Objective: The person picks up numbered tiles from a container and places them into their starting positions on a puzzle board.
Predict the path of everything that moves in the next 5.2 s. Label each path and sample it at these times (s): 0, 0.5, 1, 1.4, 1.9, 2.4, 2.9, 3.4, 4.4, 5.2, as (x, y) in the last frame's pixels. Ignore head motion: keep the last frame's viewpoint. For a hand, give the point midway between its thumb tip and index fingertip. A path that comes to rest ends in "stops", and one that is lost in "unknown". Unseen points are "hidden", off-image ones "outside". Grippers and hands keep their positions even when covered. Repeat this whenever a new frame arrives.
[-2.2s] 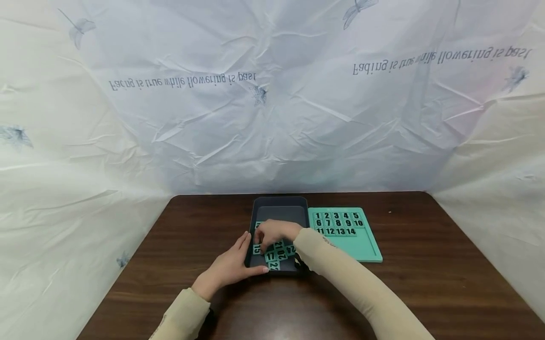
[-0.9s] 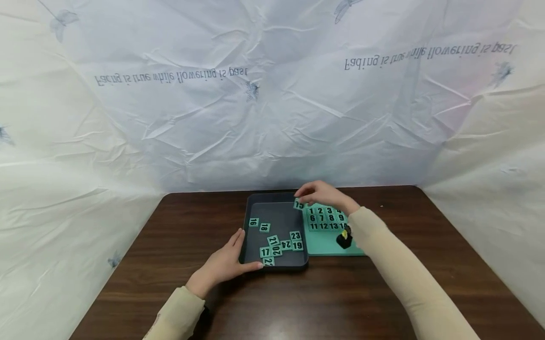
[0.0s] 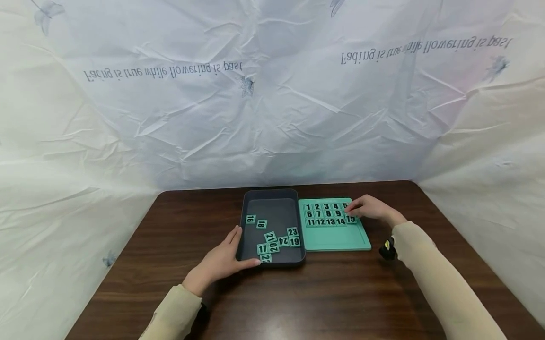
green number 16 tile: (250, 219) (250, 219) (250, 219) (250, 219) (250, 219) (250, 219) (250, 219) (250, 219) (248, 214) (262, 203)
right hand: (349, 213) (351, 217) (349, 214) (321, 202) (280, 210) (266, 223) (257, 232) (265, 234) (249, 216) (264, 204)

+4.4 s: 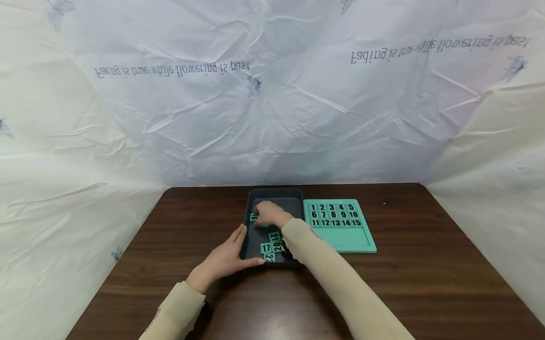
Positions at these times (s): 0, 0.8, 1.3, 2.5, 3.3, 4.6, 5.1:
green number 16 tile: (254, 217) (269, 206) (313, 206) (318, 232) (318, 232) hidden hidden
right hand: (254, 220) (270, 207) (314, 205) (320, 228) (317, 232) (263, 248) (266, 254)

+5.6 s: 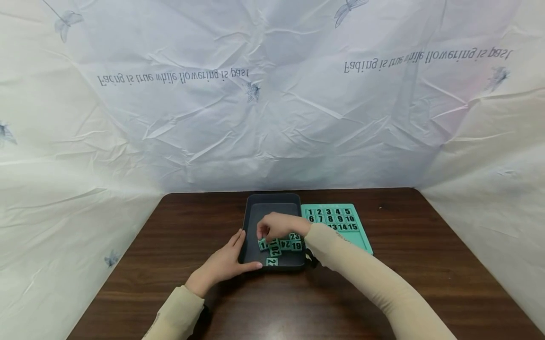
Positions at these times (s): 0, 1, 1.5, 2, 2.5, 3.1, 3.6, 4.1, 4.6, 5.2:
green number 17 tile: (263, 245) (323, 225) (324, 235) stops
green number 18 tile: (263, 226) (263, 226) (263, 226) (263, 226) (263, 226) (263, 226) (262, 226) (263, 226) (283, 208) (326, 218)
right hand: (264, 244) (324, 220) (326, 230) (322, 223) (290, 204) (266, 220) (262, 231) (263, 229) (283, 212) (327, 220)

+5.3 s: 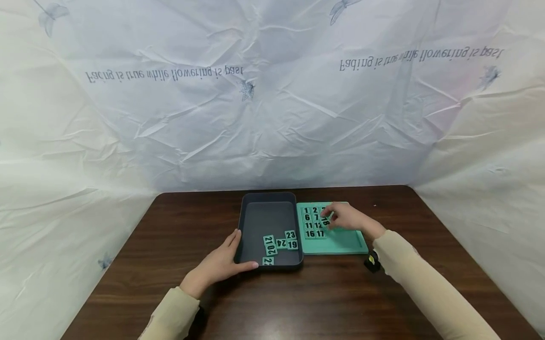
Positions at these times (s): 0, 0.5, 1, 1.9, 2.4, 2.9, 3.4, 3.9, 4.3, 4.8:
green number 18 tile: (325, 222) (333, 235) stops
green number 20 tile: (271, 249) (271, 249) (271, 249) (271, 249) (271, 249) (271, 249) (271, 249) (271, 249) (270, 251) (270, 237)
green number 22 tile: (268, 261) (268, 261) (268, 261) (268, 261) (268, 261) (268, 261) (268, 261) (268, 261) (267, 260) (270, 247)
right hand: (326, 223) (334, 238) (333, 237) (326, 237) (324, 221) (297, 206) (275, 220) (267, 242) (269, 258) (277, 247)

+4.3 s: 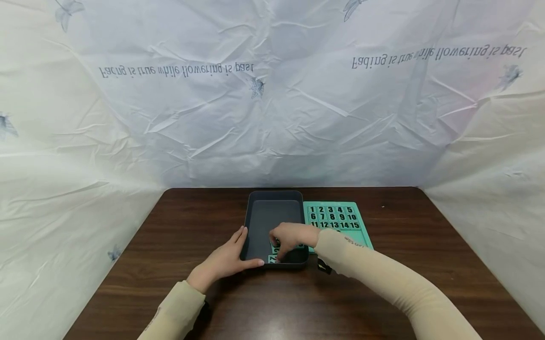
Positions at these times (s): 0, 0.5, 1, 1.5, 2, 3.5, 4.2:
green number 19 tile: (299, 243) (299, 243) (300, 232) (301, 220) (341, 224) hidden (347, 233)
green number 20 tile: (277, 249) (276, 235) (272, 235) stops
green number 22 tile: (273, 259) (276, 246) (270, 248) stops
right hand: (275, 257) (284, 245) (290, 246) (298, 224) (340, 225) (282, 225) (273, 238)

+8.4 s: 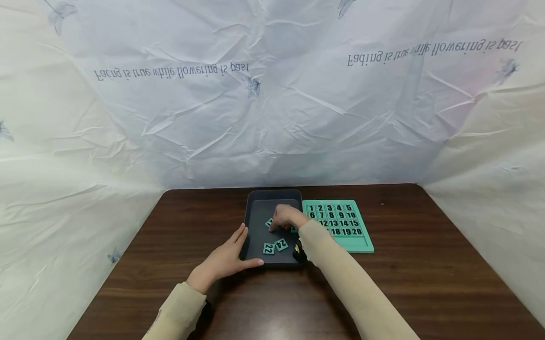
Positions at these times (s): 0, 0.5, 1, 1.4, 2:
green number 21 tile: (271, 224) (267, 227) (267, 212) (289, 197) (317, 224)
right hand: (274, 230) (268, 229) (269, 211) (292, 194) (319, 220)

